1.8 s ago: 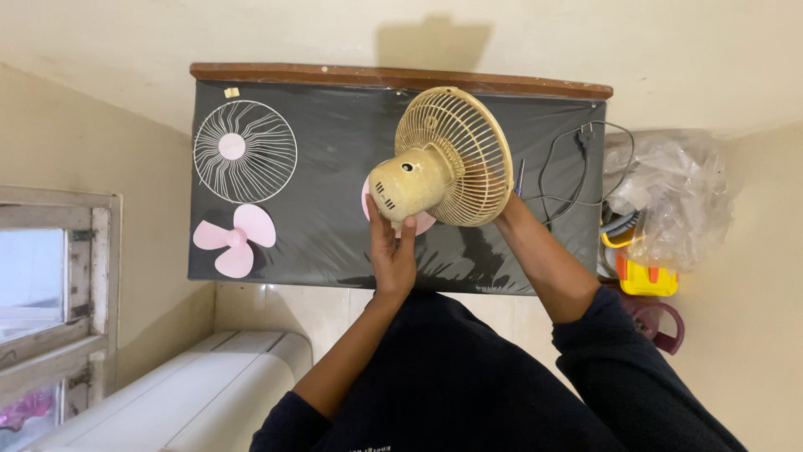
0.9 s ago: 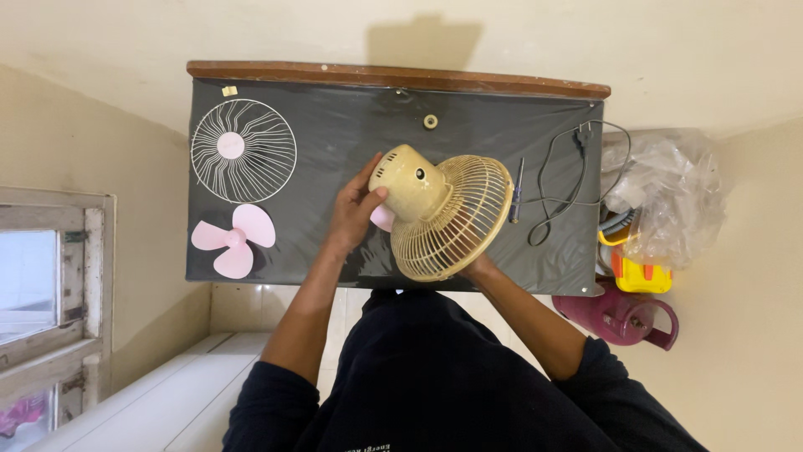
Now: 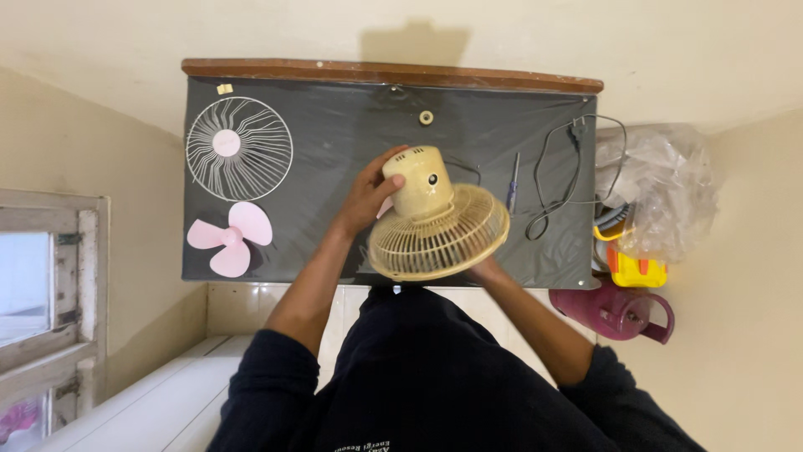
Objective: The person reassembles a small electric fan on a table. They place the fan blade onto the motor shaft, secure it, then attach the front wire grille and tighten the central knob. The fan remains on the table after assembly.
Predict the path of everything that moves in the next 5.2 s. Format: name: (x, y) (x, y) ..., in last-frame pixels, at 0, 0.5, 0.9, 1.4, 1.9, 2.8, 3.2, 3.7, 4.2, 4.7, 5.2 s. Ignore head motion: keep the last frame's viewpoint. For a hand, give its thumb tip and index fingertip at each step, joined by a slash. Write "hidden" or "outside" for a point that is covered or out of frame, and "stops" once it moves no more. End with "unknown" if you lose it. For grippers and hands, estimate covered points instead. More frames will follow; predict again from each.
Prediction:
cream table fan body with pink base: (429, 213) (427, 225) (427, 227) (423, 215) (420, 195) (426, 177) (431, 169) (434, 160) (430, 160) (416, 162) (416, 160)
left hand: (404, 180)/(406, 150) (408, 187)/(406, 151) (376, 280)/(366, 198) (396, 234)/(386, 199) (381, 211)/(383, 189) (360, 198)/(382, 178) (380, 174)/(397, 166) (395, 164)/(410, 156) (399, 170)/(410, 166) (393, 177)/(401, 176) (395, 175)/(402, 176)
right hand: (449, 235)/(451, 219) (459, 235)/(472, 213) (462, 242)/(475, 195) (447, 232)/(449, 196) (449, 215)/(447, 193) (458, 186)/(457, 173) (466, 175)/(466, 156) (467, 164)/(458, 149) (462, 156)/(446, 153) (443, 156)/(427, 164) (446, 149)/(428, 160)

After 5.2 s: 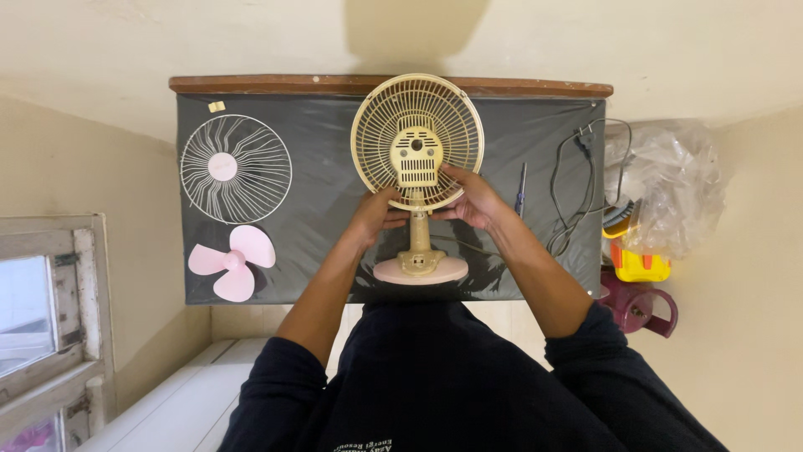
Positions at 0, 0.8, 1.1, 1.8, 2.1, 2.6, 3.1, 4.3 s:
pink three-blade fan propeller: (235, 260) (235, 260) (235, 260) (235, 260) (235, 260) (235, 260) (235, 260) (217, 267)
left hand: (395, 192)/(402, 191) (401, 184)/(399, 188) (398, 188)/(395, 189) (380, 230)/(345, 202) (354, 247)/(329, 217) (259, 284)/(243, 254) (187, 323)/(166, 303) (169, 321)/(151, 306)
right hand: (447, 165)/(428, 176) (457, 169)/(443, 175) (461, 174)/(448, 179) (473, 203)/(495, 176) (439, 212)/(463, 179) (324, 249)/(345, 213) (252, 285)/(261, 252) (215, 276)/(216, 265)

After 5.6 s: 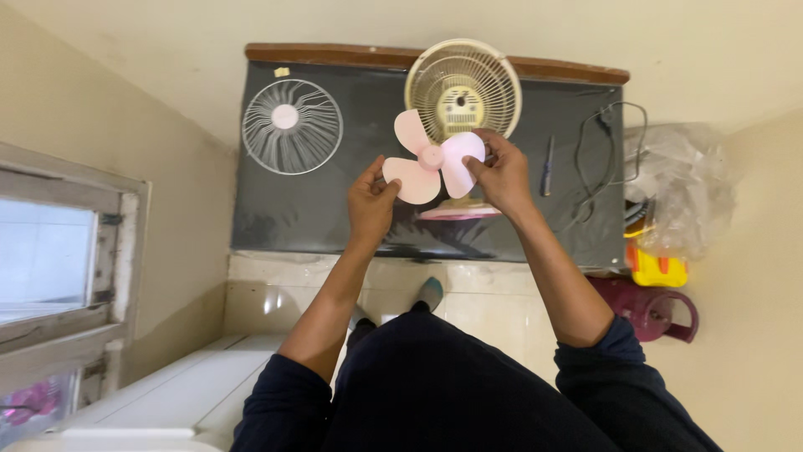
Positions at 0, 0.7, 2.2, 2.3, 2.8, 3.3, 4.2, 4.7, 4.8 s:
pink three-blade fan propeller: (432, 157) (479, 108) (474, 91) (475, 93) (480, 76) (471, 90) stops
left hand: (397, 180)/(382, 156) (470, 109)/(447, 88) (463, 89)/(444, 71) (462, 90)/(442, 72) (468, 70)/(449, 52) (458, 90)/(440, 70) (470, 81)/(453, 49) (466, 87)/(443, 56) (462, 89)/(437, 62)
right hand: (466, 160)/(473, 133) (507, 102)/(529, 83) (507, 69)/(525, 62) (507, 70)/(525, 64) (516, 54)/(531, 47) (501, 69)/(518, 66) (501, 69)/(493, 64) stops

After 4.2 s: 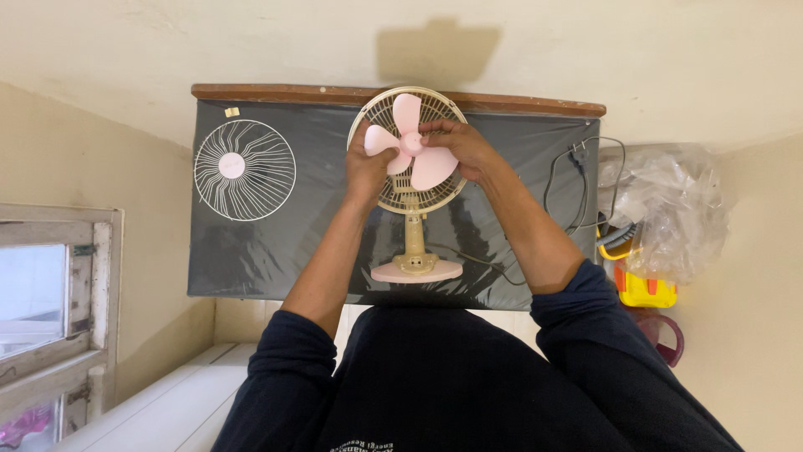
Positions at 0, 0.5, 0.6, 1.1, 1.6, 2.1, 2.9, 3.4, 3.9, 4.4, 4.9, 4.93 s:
left hand: (396, 150)/(378, 116) (393, 154)/(372, 119) (391, 155)/(368, 124) (393, 150)/(372, 119) (383, 144)/(372, 123) (386, 133)/(372, 109) (389, 154)/(372, 128) (386, 133)/(369, 104) (397, 163)/(380, 140) (394, 156)/(393, 147) (385, 149)/(366, 126) (387, 153)/(368, 129)
right hand: (424, 139)/(420, 131) (422, 139)/(419, 130) (422, 139)/(419, 130) (424, 140)/(421, 130) (424, 150)/(434, 135) (443, 124)/(448, 108) (446, 143)/(462, 128) (440, 130)/(449, 111) (443, 160)/(464, 162) (442, 125)/(453, 101) (447, 144)/(461, 139) (447, 147)/(461, 144)

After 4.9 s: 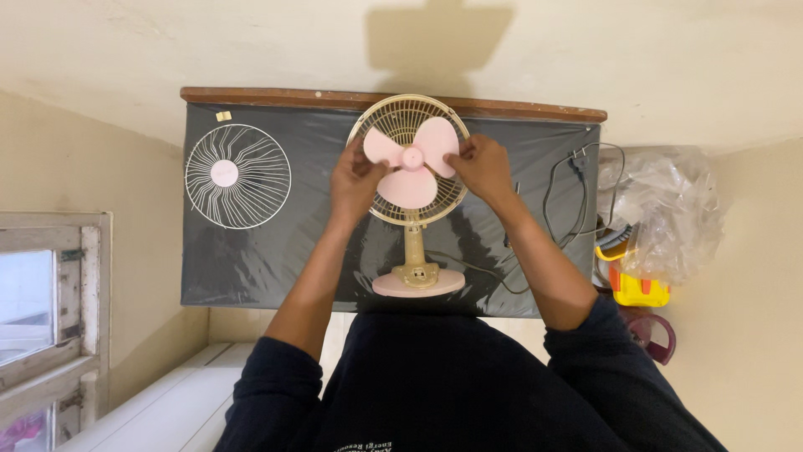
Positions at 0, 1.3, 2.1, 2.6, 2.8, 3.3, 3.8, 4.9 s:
left hand: (386, 163)/(366, 137) (410, 153)/(374, 128) (411, 152)/(385, 128) stops
right hand: (446, 158)/(461, 154) (423, 154)/(423, 149) (426, 154)/(421, 155) stops

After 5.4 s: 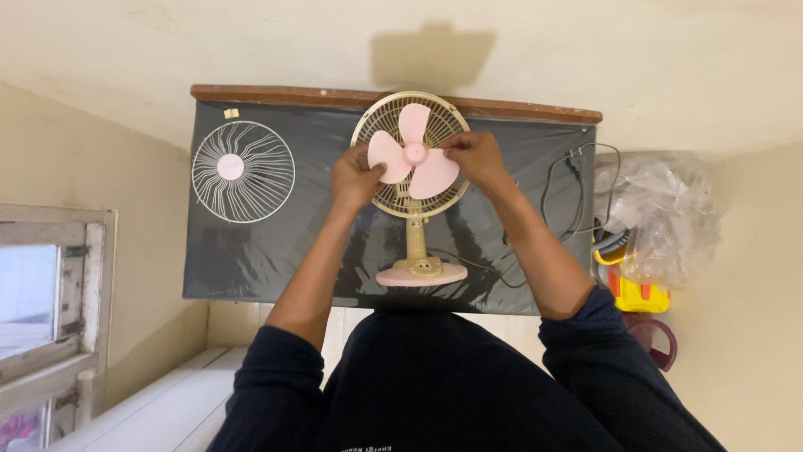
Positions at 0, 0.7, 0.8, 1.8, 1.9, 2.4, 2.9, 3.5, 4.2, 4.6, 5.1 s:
left hand: (384, 164)/(374, 149) (384, 126)/(378, 118) (387, 135)/(374, 119) (384, 129)/(384, 111) (386, 129)/(382, 109) (390, 162)/(372, 139) (388, 149)/(375, 124) (387, 150)/(375, 126) (388, 159)/(372, 135) (387, 157)/(369, 136) (388, 196)/(367, 170)
right hand: (446, 153)/(443, 147) (449, 138)/(449, 116) (448, 139)/(442, 122) (447, 130)/(440, 112) (448, 134)/(441, 120) (440, 175)/(447, 172) (456, 141)/(448, 130) (455, 150)/(458, 134) (455, 157)/(454, 143) (451, 163)/(454, 149) (451, 180)/(462, 155)

